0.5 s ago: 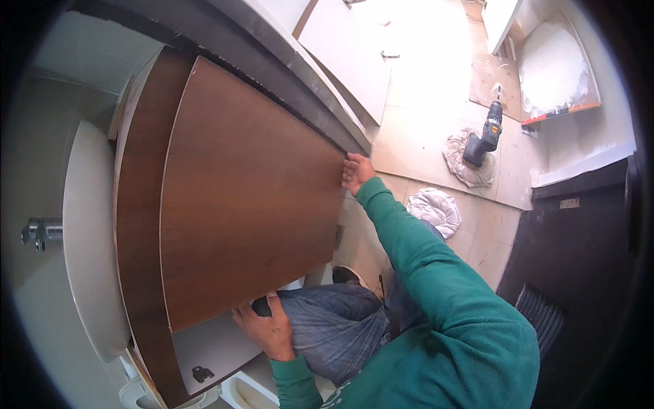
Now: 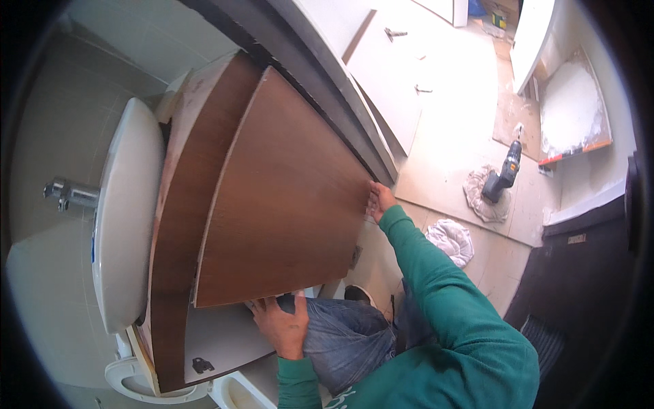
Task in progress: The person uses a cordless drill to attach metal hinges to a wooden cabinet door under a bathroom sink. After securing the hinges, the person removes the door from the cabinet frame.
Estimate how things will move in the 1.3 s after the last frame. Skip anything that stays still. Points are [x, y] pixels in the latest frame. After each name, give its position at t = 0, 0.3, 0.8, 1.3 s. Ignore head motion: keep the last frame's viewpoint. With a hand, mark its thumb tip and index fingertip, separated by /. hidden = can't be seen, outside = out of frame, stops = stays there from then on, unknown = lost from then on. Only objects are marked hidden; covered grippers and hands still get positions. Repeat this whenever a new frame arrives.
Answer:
left hand: [300, 295]/[267, 281] [293, 302]/[268, 289] [317, 308]/[305, 297] [386, 302]/[371, 277]
right hand: [372, 179]/[369, 186] [366, 194]/[361, 202] [401, 250]/[404, 260] [508, 178]/[531, 186]

